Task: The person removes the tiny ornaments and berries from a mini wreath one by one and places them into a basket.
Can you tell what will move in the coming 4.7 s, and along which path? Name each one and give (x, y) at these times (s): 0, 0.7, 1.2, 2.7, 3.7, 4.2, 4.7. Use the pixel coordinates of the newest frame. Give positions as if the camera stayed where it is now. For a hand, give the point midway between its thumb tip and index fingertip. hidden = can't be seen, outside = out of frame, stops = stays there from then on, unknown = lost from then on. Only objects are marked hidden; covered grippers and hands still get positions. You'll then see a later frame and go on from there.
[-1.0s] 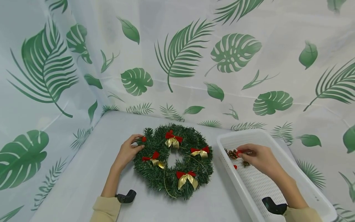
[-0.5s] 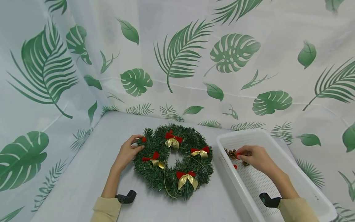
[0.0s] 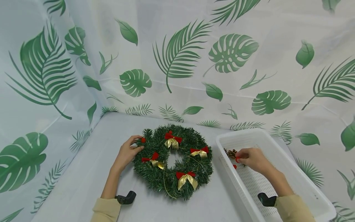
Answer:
right hand: (242, 159) (241, 161) (240, 162) (241, 159) (231, 147) (225, 143) (213, 139)

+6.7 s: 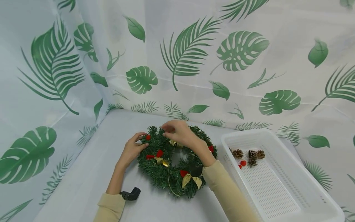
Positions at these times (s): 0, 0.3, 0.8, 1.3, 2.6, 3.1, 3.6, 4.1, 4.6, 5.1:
small red berry ornament: (148, 138) (148, 138) (148, 138) (148, 137) (147, 135) (148, 134) (152, 131) (160, 130) (169, 131) (182, 137)
right hand: (168, 132) (163, 134) (157, 135) (154, 136) (151, 137) (153, 135) (156, 134) (164, 133) (173, 134) (188, 136)

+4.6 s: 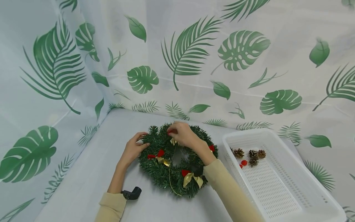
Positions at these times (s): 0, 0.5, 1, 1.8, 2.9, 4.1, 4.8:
small red berry ornament: (170, 131) (183, 137) (202, 137) (227, 140) (246, 152) (245, 166) (246, 169)
right hand: (174, 134) (189, 136) (208, 138) (232, 140) (251, 153) (251, 168) (250, 164)

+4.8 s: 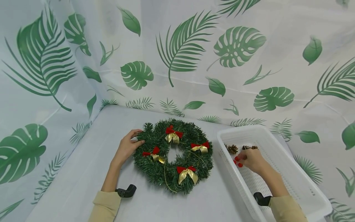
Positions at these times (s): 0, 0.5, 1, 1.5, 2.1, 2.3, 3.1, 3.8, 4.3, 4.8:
right hand: (244, 160) (237, 147) (230, 139) (218, 136) (203, 131) (200, 131) (186, 128) (177, 126) (175, 126) (175, 125)

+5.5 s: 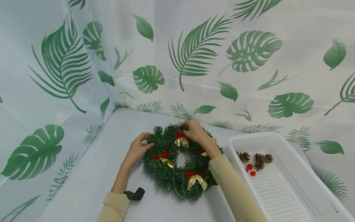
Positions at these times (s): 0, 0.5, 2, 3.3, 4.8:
small red berry ornament: (185, 128) (189, 128) (195, 133) (210, 134) (246, 151)
right hand: (188, 128) (191, 130) (197, 135) (214, 136) (251, 151)

